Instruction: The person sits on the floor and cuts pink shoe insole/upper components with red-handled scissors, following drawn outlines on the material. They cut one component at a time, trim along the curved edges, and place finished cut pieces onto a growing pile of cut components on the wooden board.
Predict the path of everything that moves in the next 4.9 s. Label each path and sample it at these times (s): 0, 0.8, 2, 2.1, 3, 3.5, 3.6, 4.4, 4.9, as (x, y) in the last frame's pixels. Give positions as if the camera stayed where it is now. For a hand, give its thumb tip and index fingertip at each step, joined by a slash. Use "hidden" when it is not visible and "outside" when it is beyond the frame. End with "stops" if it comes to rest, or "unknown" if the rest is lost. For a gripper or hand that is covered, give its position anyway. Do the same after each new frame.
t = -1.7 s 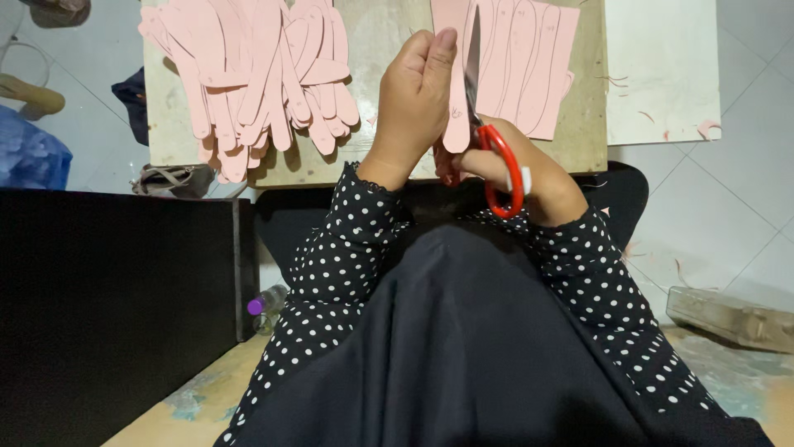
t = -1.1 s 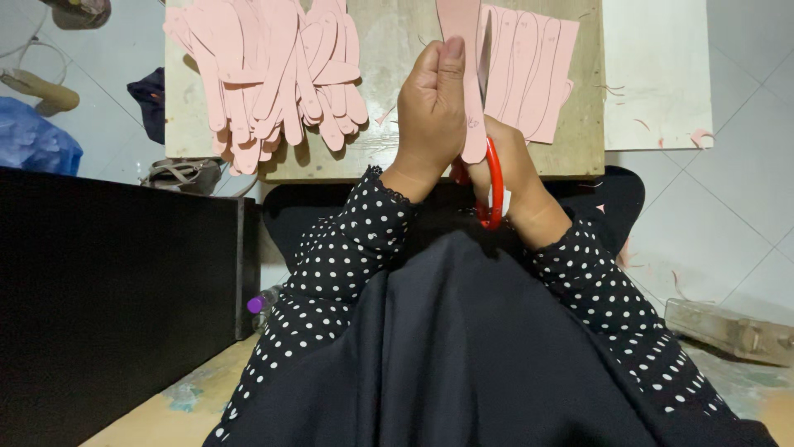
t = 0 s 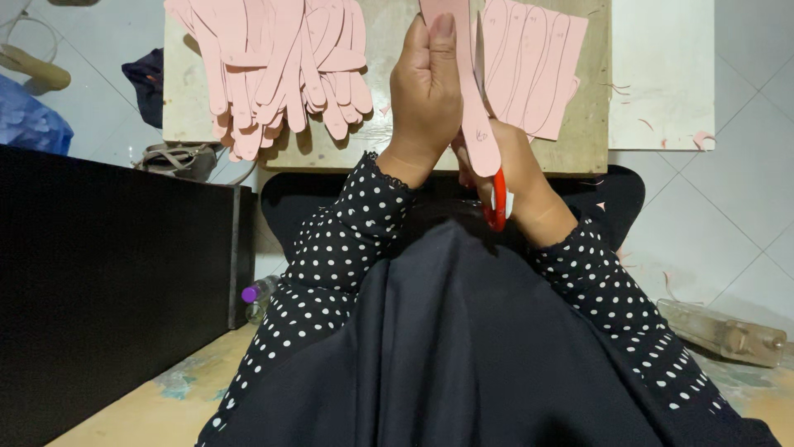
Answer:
red-handled scissors: (493, 155) (507, 156) (513, 150) (511, 151) (510, 161) (551, 79) (554, 83) (511, 112) (509, 114)
long pink shoe component: (469, 81) (497, 72) (495, 74) (493, 75) (507, 75) (520, 75) (515, 78) (497, 92) (498, 92)
left hand: (446, 28)/(463, 28) (477, 23)/(490, 26) (478, 19)/(485, 16) (476, 19)/(485, 18) (489, 23)/(502, 20) (508, 31)/(523, 17) (508, 29)/(519, 8) (486, 23)/(496, 16) (482, 27)/(485, 22)
right hand: (458, 147)/(456, 155) (480, 121)/(475, 135) (482, 127)/(478, 130) (482, 125)/(479, 135) (492, 108)/(480, 122) (524, 88)/(506, 99) (528, 88)/(508, 97) (484, 124)/(483, 123) (484, 127)/(491, 133)

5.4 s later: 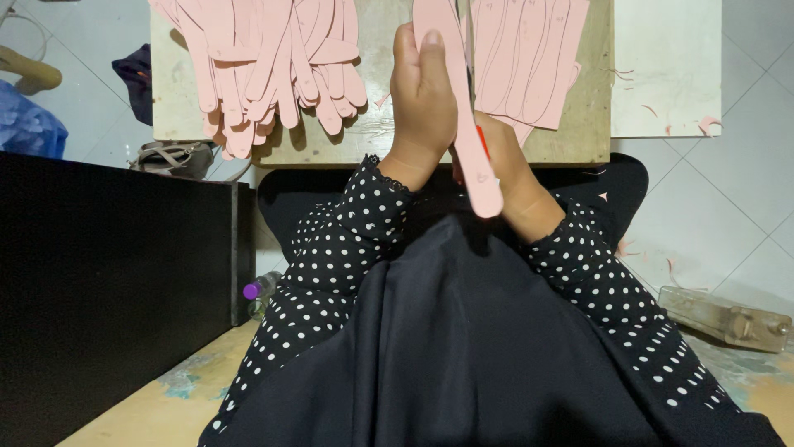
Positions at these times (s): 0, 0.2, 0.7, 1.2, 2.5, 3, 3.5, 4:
red-handled scissors: (479, 128) (484, 126) (489, 128) (484, 121) (496, 120) (495, 119) (503, 112) (507, 109)
long pink shoe component: (462, 102) (467, 99) (472, 106) (468, 106) (481, 119) (480, 118) (486, 125) (478, 135)
left hand: (431, 36)/(442, 29) (435, 42)/(444, 28) (449, 50)/(456, 35) (443, 50)/(452, 29) (464, 62)/(475, 44) (464, 62)/(477, 46) (473, 69)/(487, 53) (472, 76)/(489, 57)
right hand: (455, 131)/(456, 148) (457, 129)/(459, 148) (463, 126)/(462, 144) (459, 127)/(457, 137) (471, 124)/(469, 129) (474, 122)/(467, 135) (487, 113)/(476, 120) (492, 117)/(488, 134)

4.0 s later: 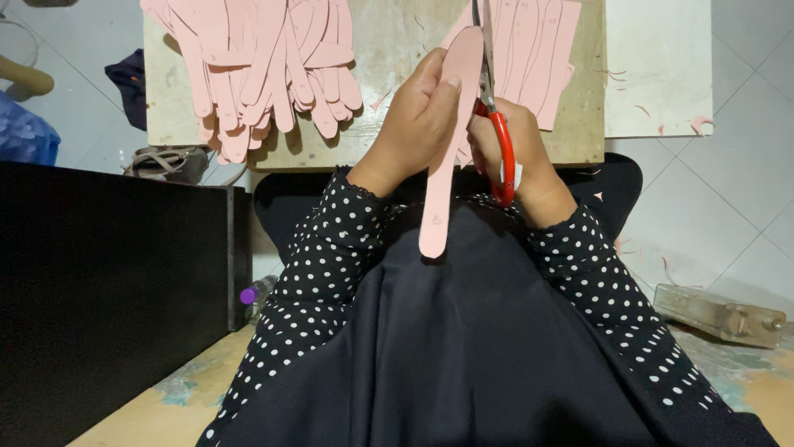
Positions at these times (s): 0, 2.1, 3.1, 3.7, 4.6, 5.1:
red-handled scissors: (491, 112) (536, 112) (546, 99) outside (571, 64) (579, 60)
long pink shoe component: (452, 139) (303, 28) stops
pink sheet with drawn outlines: (524, 61) (509, 70) hidden outside outside outside
left hand: (454, 79)/(471, 59) (485, 69)/(462, 53) unknown
right hand: (477, 120)/(473, 137) (508, 112)/(506, 114) (520, 108)/(503, 124) outside (520, 87)/(521, 61) (527, 85)/(531, 52)

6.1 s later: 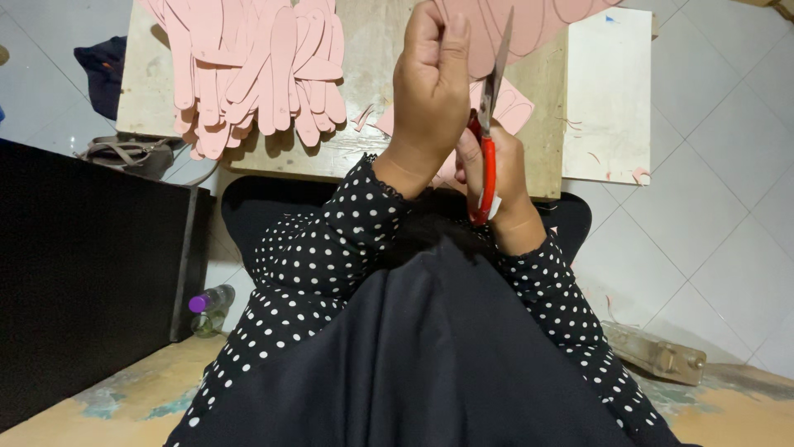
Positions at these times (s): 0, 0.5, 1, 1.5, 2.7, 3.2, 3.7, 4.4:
red-handled scissors: (485, 128) (488, 134) (485, 133) (494, 131) (449, 141) (438, 145) (449, 151) (461, 152)
pink sheet with drawn outlines: (524, 25) (563, 28) (556, 30) (567, 33) (513, 51) (498, 60) (506, 64) (533, 71)
left hand: (464, 24)/(470, 27) (474, 30)/(471, 27) (472, 32)/(468, 39) (480, 36)/(474, 46) (456, 53)/(440, 68) (429, 54)/(421, 75) (434, 55)/(427, 79) (455, 63)/(451, 86)
right hand: (461, 129)/(456, 131) (467, 138)/(458, 152) (462, 143)/(460, 155) (470, 140)/(469, 152) (435, 153)/(420, 158) (424, 159)/(409, 168) (431, 160)/(423, 170) (441, 156)/(432, 167)

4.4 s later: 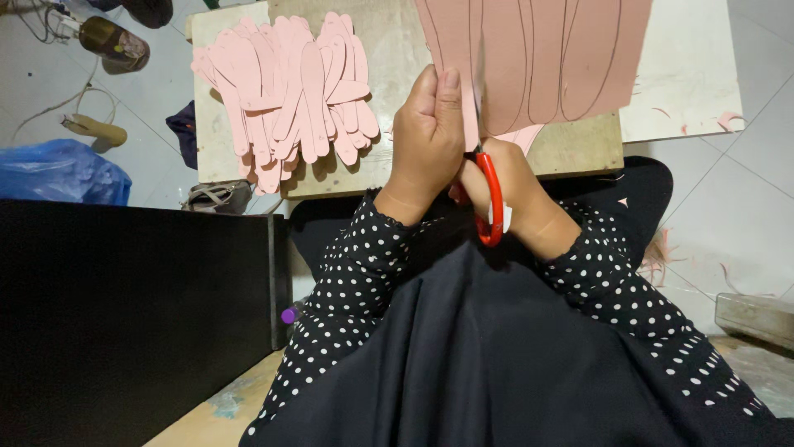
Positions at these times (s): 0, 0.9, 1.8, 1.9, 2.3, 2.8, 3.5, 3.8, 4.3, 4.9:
red-handled scissors: (481, 151) (453, 151) (460, 150) (460, 152) (460, 149) (460, 151) (472, 152) (472, 153) (465, 153) (467, 159)
pink sheet with drawn outlines: (533, 60) (478, 47) (490, 77) (493, 78) (480, 70) (499, 83) (508, 68) (504, 69) (497, 70) (496, 81)
left hand: (450, 74)/(455, 93) (414, 38)/(412, 65) (435, 66)/(425, 93) (436, 69)/(430, 94) (430, 65)/(417, 93) (425, 77)/(427, 102) (439, 86)/(452, 113) (439, 86)/(454, 109) (420, 67)/(435, 82) (425, 70)/(430, 94)
right hand: (461, 160)/(455, 172) (445, 173)/(443, 180) (453, 173)/(436, 187) (452, 175)/(434, 189) (451, 180)/(434, 185) (452, 174)/(435, 182) (456, 167)/(456, 160) (456, 164)/(452, 160) (456, 165)/(448, 157) (455, 182)/(448, 173)

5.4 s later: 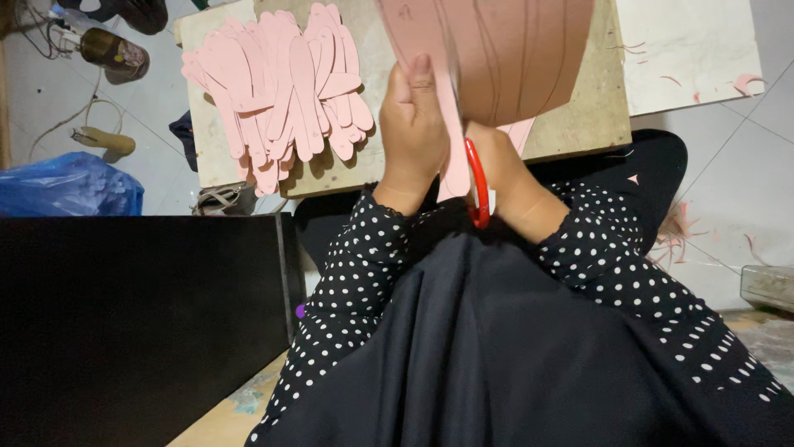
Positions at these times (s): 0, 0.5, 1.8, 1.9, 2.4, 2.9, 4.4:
red-handled scissors: (468, 140) (472, 140) (467, 137) (468, 137) (469, 132) (466, 133) (477, 127)
pink sheet with drawn outlines: (491, 60) (489, 60) (504, 69) (503, 68) (498, 69) (491, 69) (509, 72)
left hand: (416, 59)/(430, 79) (425, 63)/(436, 88) (428, 71)/(440, 77) (429, 71)/(440, 77) (430, 78)/(440, 95) (419, 57)/(426, 71) (447, 81)/(454, 79)
right hand: (443, 152)/(444, 143) (447, 144)/(450, 147) (444, 149)/(449, 140) (446, 147)/(450, 141) (454, 145)/(457, 137) (449, 148)/(449, 142) (468, 133)/(465, 142)

